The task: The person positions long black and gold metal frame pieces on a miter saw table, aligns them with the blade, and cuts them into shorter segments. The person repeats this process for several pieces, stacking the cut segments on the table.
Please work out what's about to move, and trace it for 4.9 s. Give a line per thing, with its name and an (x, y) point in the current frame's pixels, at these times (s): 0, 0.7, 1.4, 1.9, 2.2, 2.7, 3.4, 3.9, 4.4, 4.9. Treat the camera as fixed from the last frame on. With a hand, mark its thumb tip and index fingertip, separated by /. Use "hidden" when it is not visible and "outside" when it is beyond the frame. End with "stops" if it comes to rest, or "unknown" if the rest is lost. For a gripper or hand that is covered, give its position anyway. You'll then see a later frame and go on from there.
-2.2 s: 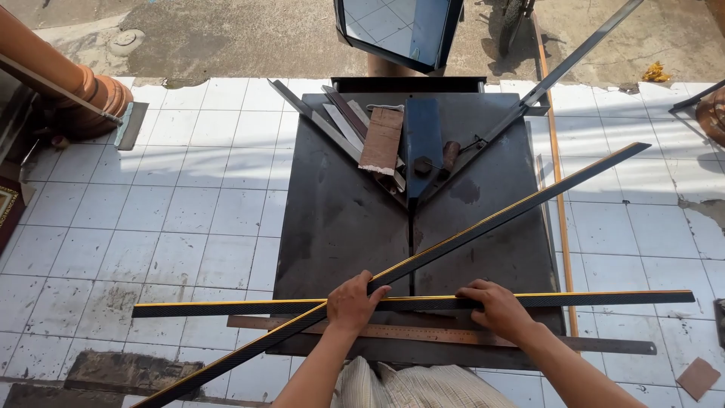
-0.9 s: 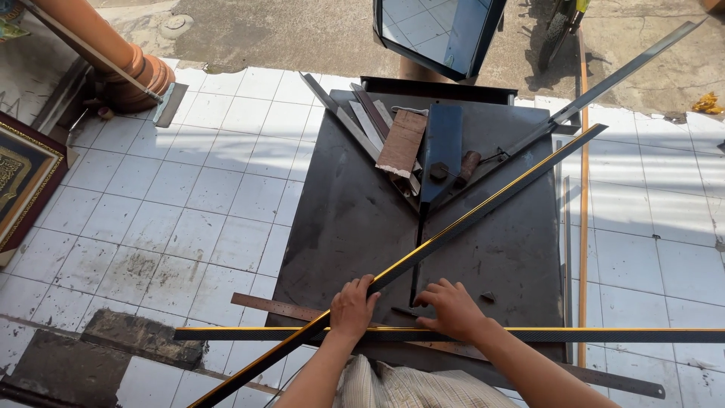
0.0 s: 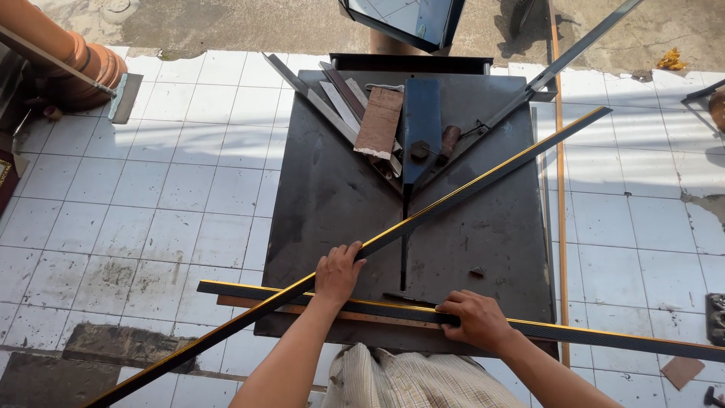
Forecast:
long black and gold frame strip with mitered end: (346, 257) (344, 274) (350, 275) (359, 271) (357, 274) (351, 275) (348, 254) (332, 258) (333, 268) (342, 269)
long black and gold frame strip: (476, 320) (489, 333) (512, 314) (522, 312) (514, 308) (500, 305) stops
left hand: (362, 261)/(359, 244) (365, 271)/(363, 255) (368, 276)/(368, 259) (366, 276)/(366, 258) (366, 276)/(366, 258) (362, 281)/(358, 268) (371, 257)/(366, 236) (343, 264)/(338, 251) (362, 254)/(354, 249) (366, 257)/(358, 248)
right hand: (445, 324)/(439, 309) (462, 340)/(455, 327) (501, 326)/(496, 310) (461, 329)/(445, 313) (448, 332)/(430, 315) (452, 243)/(452, 235) (423, 221)/(428, 203) (433, 208)/(435, 191) (434, 208)/(435, 192) (436, 202)/(439, 185)

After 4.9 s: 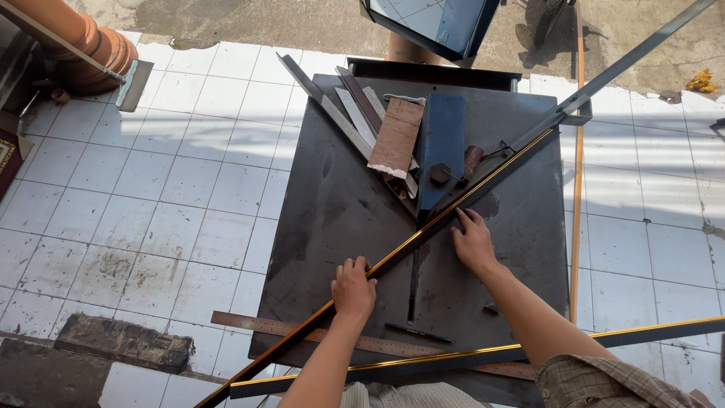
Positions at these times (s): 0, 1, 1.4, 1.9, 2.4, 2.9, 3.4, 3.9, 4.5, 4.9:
long black and gold frame strip with mitered end: (348, 292) (348, 306) (352, 304) (335, 310) (324, 315) (314, 315) (312, 314) (317, 309) stops
left hand: (374, 281)/(367, 272) (365, 298)/(365, 289) (374, 285)/(380, 274) (354, 300)/(357, 289) (340, 303)/(343, 296) (337, 301)/(340, 292) (341, 297)/(344, 280) (391, 265)/(395, 254) (392, 262)/(397, 253) (393, 259)/(398, 254)
right hand: (454, 227)/(457, 209) (457, 220)/(471, 200) (458, 227)/(463, 205) (460, 225)/(461, 201) (449, 235)/(447, 208) (446, 237)/(445, 208) (445, 239)/(444, 211) (456, 246)/(450, 210) (457, 249)/(447, 216) (458, 247)/(446, 216)

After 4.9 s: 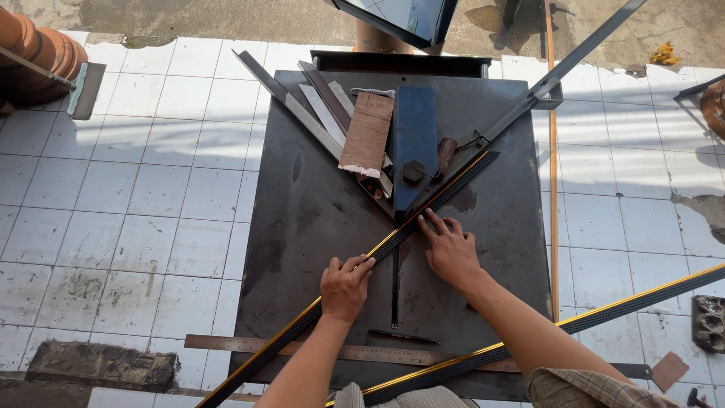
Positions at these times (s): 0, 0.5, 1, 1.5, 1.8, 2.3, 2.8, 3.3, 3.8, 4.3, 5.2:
long black and gold frame strip with mitered end: (298, 324) (298, 322) (288, 295) (293, 325) (283, 335) (219, 299) (293, 276) (333, 291) (348, 299) stops
short black and gold frame segment: hidden hidden hidden hidden (447, 195) (445, 196) (447, 197) (445, 197) (443, 200) (443, 212) (438, 197)
dark sliding miter saw tabletop: (398, 226) (398, 225) (398, 192) (397, 223) stops
left hand: (368, 268)/(373, 262) (369, 266)/(373, 261) (369, 231)/(373, 228) (360, 276)/(371, 261) (346, 302)/(371, 277) (457, 306)/(480, 292) (415, 298)/(417, 299) (407, 300)/(418, 296) (356, 263)/(328, 231) stops
right hand: (434, 251)/(420, 220) (436, 247)/(419, 219) (439, 208)/(418, 187) (447, 240)/(420, 219) (442, 237)/(416, 225) (442, 237)/(415, 223) (444, 241)/(416, 224) (435, 242)/(416, 221) (422, 236)/(418, 218) (421, 235)/(420, 228) (417, 241)/(416, 213)

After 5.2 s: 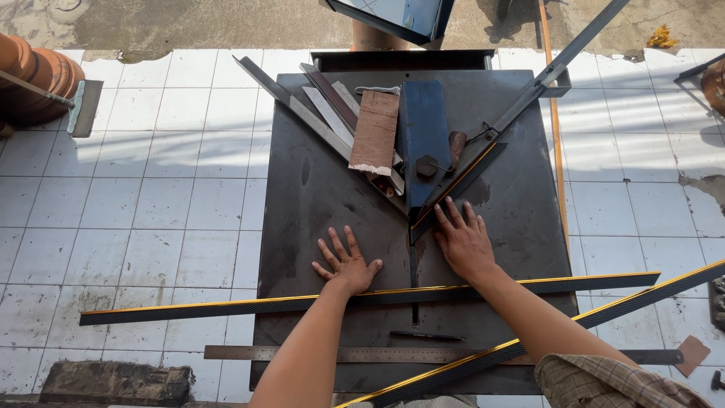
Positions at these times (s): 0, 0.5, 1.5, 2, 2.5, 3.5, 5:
short black and gold frame segment: (458, 189) (458, 190) (458, 162) (459, 191) (457, 208) (462, 194) (458, 189)
dark sliding miter saw tabletop: (410, 223) (410, 223) (411, 195) (410, 223) stops
left hand: (380, 262)/(347, 229) (380, 263)/(347, 229) (379, 234)/(348, 204) (380, 261)/(347, 228) stops
right hand: (439, 235)/(436, 206) (439, 236)/(436, 207) (448, 210)/(434, 181) (448, 233)/(440, 214) (447, 230)/(441, 229) (452, 211)/(454, 190) (440, 229)/(441, 201)

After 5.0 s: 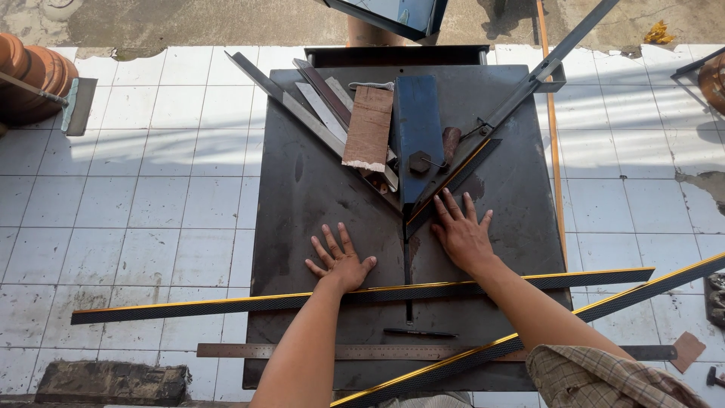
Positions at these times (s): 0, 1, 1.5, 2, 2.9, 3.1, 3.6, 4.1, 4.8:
short black and gold frame segment: (452, 186) (452, 179) (450, 160) (451, 184) (451, 185) (451, 185) hidden hidden (450, 153)
dark sliding miter saw tabletop: (404, 219) (405, 212) (403, 193) (403, 217) (403, 218) (403, 218) (403, 218) (403, 218) (404, 186)
left hand: (375, 259)/(341, 226) (374, 251)/(340, 219) (373, 232)/(340, 201) (373, 257)/(339, 224) (373, 258)/(340, 225) (373, 258)/(340, 225) (373, 257)/(340, 224) (373, 258)/(340, 225) (373, 225)/(341, 195)
right hand: (434, 226)/(435, 198) (441, 222)/(433, 192) (439, 206)/(432, 174) (436, 232)/(431, 197) stops

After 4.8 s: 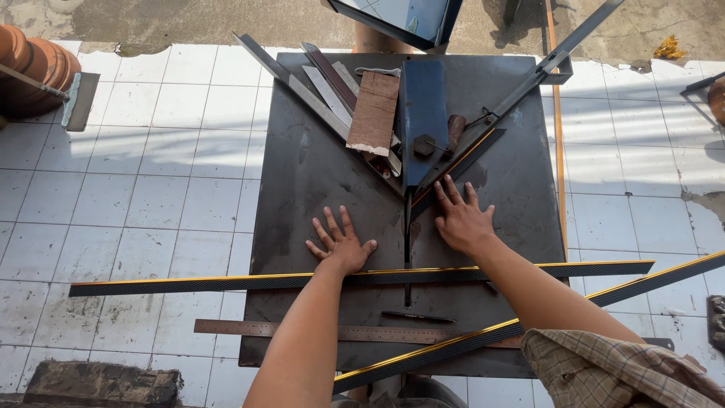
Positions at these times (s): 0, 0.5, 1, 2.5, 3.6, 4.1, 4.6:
short black and gold frame segment: (457, 171) (456, 197) (459, 220) (456, 205) (455, 172) (456, 204) (455, 206)
dark sliding miter saw tabletop: (408, 203) (406, 227) (406, 236) (406, 236) (405, 202) (405, 235) (404, 236)
left hand: (374, 242)/(342, 209) (373, 268)/(341, 233) (372, 277)/(340, 240) (373, 277)/(339, 241) (373, 243)/(341, 210) (374, 274)/(340, 238) (372, 277)/(339, 240)
right hand: (442, 220)/(436, 185) (440, 244)/(436, 209) (452, 237)/(444, 230) (437, 246)/(442, 216) (434, 214)/(439, 185) (436, 246)/(440, 214) (434, 248)/(440, 217)

